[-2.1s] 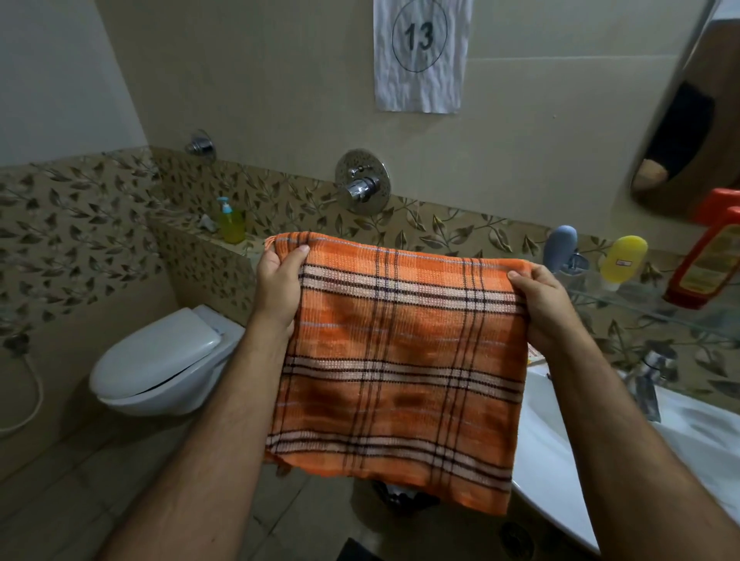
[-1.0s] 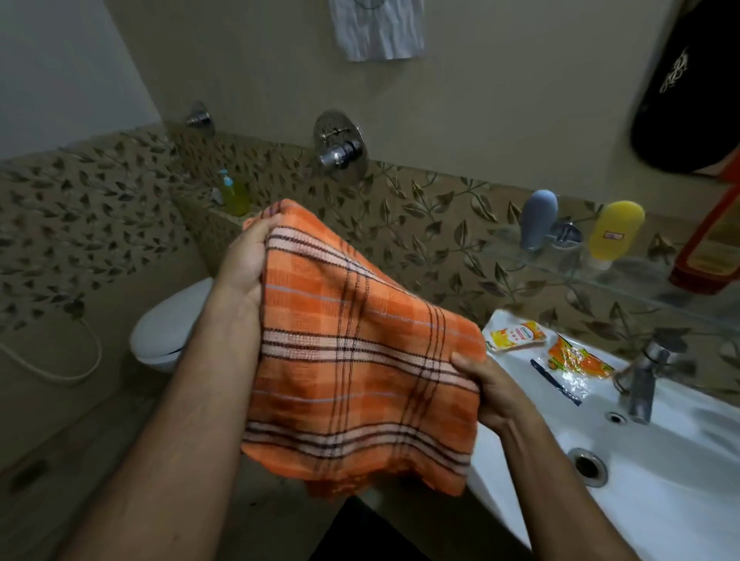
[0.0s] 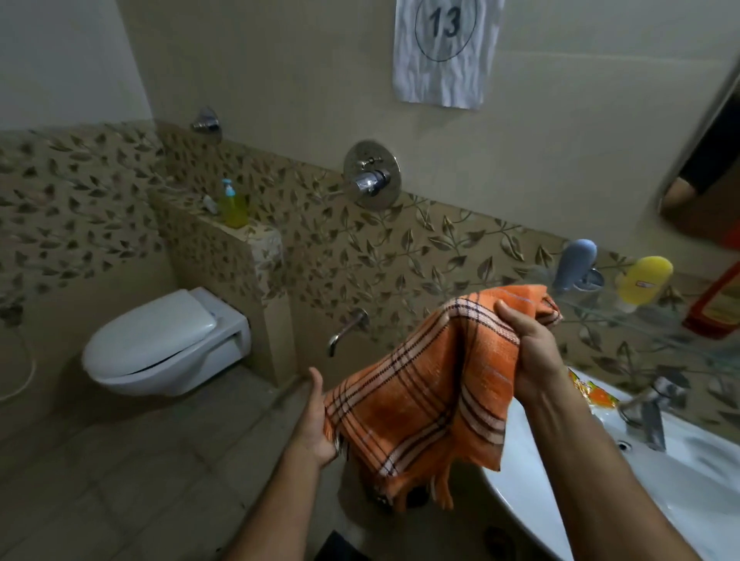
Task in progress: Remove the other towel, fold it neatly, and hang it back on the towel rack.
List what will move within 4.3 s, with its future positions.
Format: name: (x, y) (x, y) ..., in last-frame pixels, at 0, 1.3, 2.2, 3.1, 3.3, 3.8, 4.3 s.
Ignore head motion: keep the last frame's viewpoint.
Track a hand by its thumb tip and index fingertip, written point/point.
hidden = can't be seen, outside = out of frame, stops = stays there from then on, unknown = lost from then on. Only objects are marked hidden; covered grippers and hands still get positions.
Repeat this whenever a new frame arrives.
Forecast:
orange plaid towel: (437, 387) (424, 345) (472, 365) (442, 410) (460, 429) (474, 418) (493, 410)
left hand: (322, 363)/(371, 382) (335, 296)/(328, 275) (440, 326)/(434, 310) (448, 327)/(451, 316) (458, 343)/(470, 342) (470, 337)/(482, 347) (507, 335)/(496, 325)
right hand: (490, 304)/(471, 308) (548, 328)/(544, 325) (486, 272)/(481, 269) (462, 316)/(475, 324) (454, 317)/(462, 328) (497, 334)/(490, 349) (489, 349)/(480, 327)

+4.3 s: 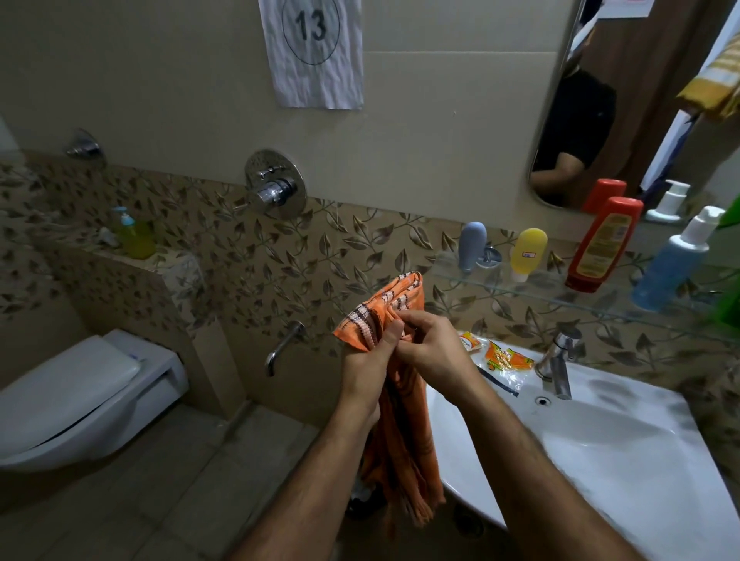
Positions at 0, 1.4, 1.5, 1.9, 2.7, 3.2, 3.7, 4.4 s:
orange plaid towel: (401, 399) (377, 389) (381, 380) (431, 360) outside outside outside outside
left hand: (402, 324)/(396, 316) (369, 304)/(383, 317) (368, 297)/(387, 309) (412, 298)/(418, 297) outside outside outside outside
right hand: (389, 341)/(379, 321) (420, 291)/(452, 272) (410, 312)/(446, 284) (476, 303)/(475, 291) outside outside unknown

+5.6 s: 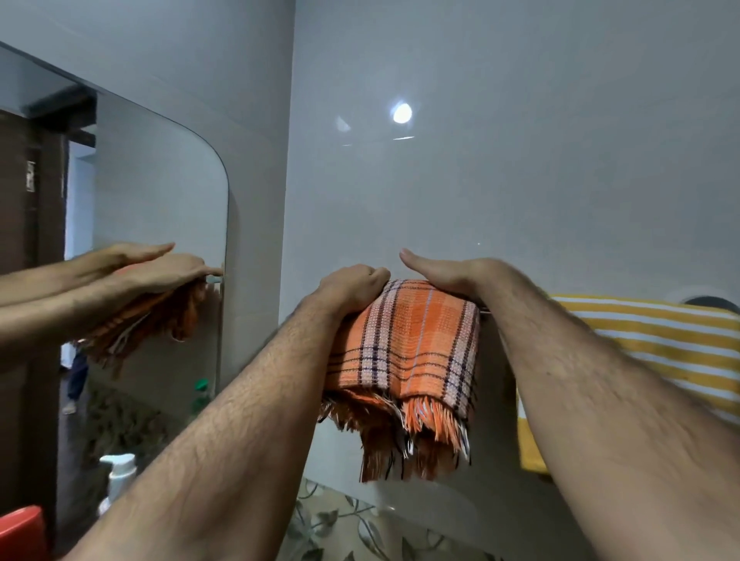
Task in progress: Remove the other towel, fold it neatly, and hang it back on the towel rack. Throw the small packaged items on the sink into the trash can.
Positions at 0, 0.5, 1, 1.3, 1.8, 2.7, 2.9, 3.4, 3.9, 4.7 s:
orange plaid towel: (405, 359) (409, 362) (408, 362) (407, 363) (414, 355) (423, 373) (423, 373) (423, 373) hidden hidden
left hand: (383, 271)/(376, 293) (384, 278)/(364, 302) (370, 302)/(370, 319) (387, 315)/(377, 333) (408, 390)/(365, 315) outside/(272, 488) outside outside outside outside
right hand: (392, 252)/(420, 315) (419, 280)/(443, 270) (427, 315)/(449, 324) (425, 332)/(436, 333) (425, 374)/(460, 360) outside/(350, 465) outside outside outside outside

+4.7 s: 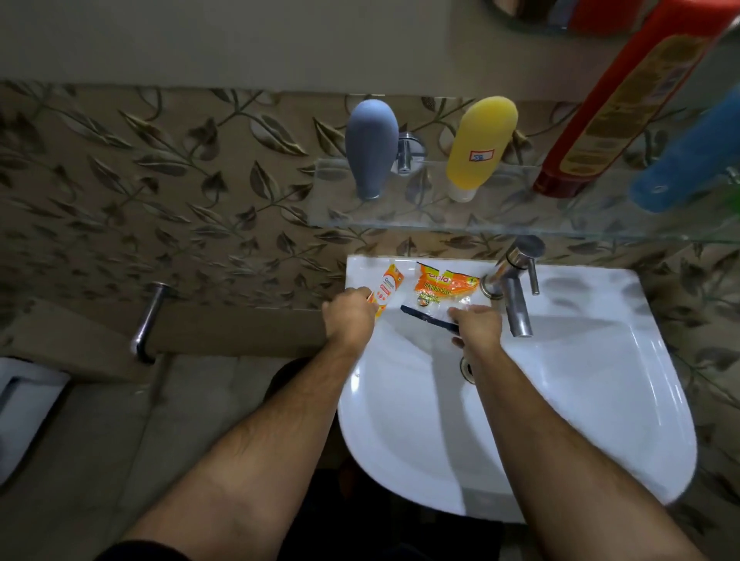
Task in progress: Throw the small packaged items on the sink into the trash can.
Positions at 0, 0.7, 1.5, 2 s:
small white and orange sachet: (385, 290) (238, 354) (253, 395) (290, 394)
orange and clear plastic packet: (441, 295) (314, 316) (295, 381) (315, 389)
left hand: (371, 303)/(365, 300) (246, 366)/(243, 366) (259, 406)/(255, 406) (293, 401)/(290, 400)
right hand: (448, 309)/(459, 311) (326, 349)/(328, 344) (300, 397)/(298, 396) (319, 400)/(315, 399)

